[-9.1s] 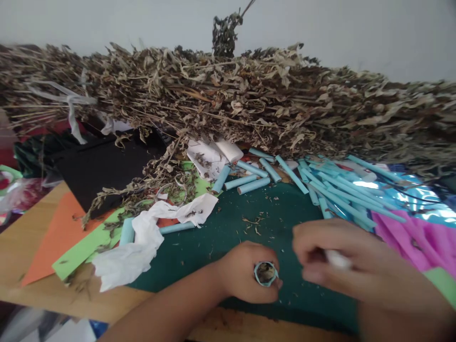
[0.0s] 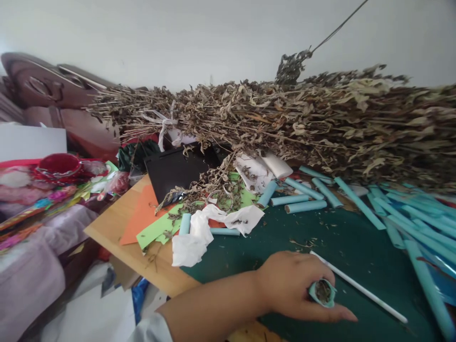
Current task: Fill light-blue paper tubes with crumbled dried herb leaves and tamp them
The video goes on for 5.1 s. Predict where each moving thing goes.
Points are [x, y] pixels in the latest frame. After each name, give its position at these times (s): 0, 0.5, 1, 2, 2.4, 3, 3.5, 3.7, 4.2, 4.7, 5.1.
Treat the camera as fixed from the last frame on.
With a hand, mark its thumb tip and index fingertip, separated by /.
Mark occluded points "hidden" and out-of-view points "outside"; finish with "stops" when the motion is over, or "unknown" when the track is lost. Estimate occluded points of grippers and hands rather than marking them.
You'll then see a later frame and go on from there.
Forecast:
light-blue paper tube: [322, 292] [318, 319] [310, 292] [297, 249] [303, 253] [299, 265] [298, 275] [300, 276] [297, 274] [293, 263] [291, 262]
pinch of dried herb leaves: hidden hidden [230, 193] [323, 241] [330, 251] [320, 255] [317, 260] [327, 268] [321, 259] [311, 248] [311, 251]
left hand: [361, 327]/[326, 287] [331, 337]/[327, 316] unknown

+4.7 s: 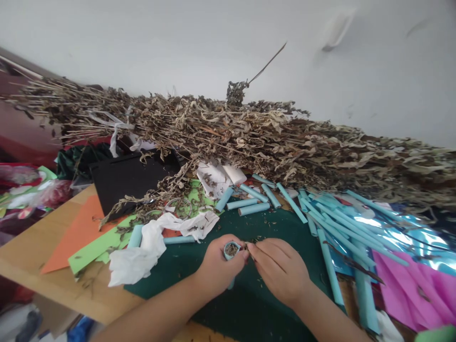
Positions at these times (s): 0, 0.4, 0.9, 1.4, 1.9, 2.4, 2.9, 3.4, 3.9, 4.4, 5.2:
light-blue paper tube: [231, 263] [229, 262] [230, 266] [232, 264] [232, 281] [233, 276] [234, 274] [234, 275] [234, 275] [234, 266] [246, 280]
pinch of dried herb leaves: [246, 247] [244, 250] [250, 251] [248, 251] [250, 263] [248, 255] [250, 249] [245, 252] [250, 257] [252, 247] [244, 275]
left hand: [249, 253]/[244, 252] [246, 249]/[239, 248] [248, 254]/[245, 252] [255, 255]/[244, 252] [247, 260]/[244, 257] [251, 256]/[244, 255] [249, 253]/[243, 255] [245, 248]/[240, 252] [255, 255]/[245, 256] [254, 254]/[247, 249] [266, 303]/[262, 288]
right hand: [256, 256]/[248, 247] [252, 255]/[243, 248] [257, 250]/[249, 250] [257, 253]/[249, 252] [255, 279]/[247, 260] [251, 261]/[246, 257] [253, 254]/[252, 252] [250, 258]/[249, 257] [250, 262]/[250, 252] [256, 250]/[248, 244] [257, 283]/[243, 271]

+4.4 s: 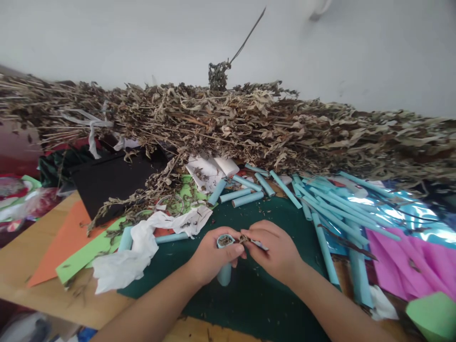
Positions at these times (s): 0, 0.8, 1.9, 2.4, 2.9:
light-blue paper tube: [225, 260] [239, 273] [239, 272] [245, 277] [241, 277]
pinch of dried herb leaves: [244, 239] [235, 269] hidden hidden hidden
left hand: [244, 247]/[239, 241] [259, 295]/[255, 279] [253, 289]/[248, 271] [262, 294]/[247, 283] [256, 290]/[262, 282]
right hand: [248, 241]/[239, 236] [248, 276]/[234, 265] [249, 276]/[224, 245] [248, 279]/[233, 261] [248, 273]/[236, 265]

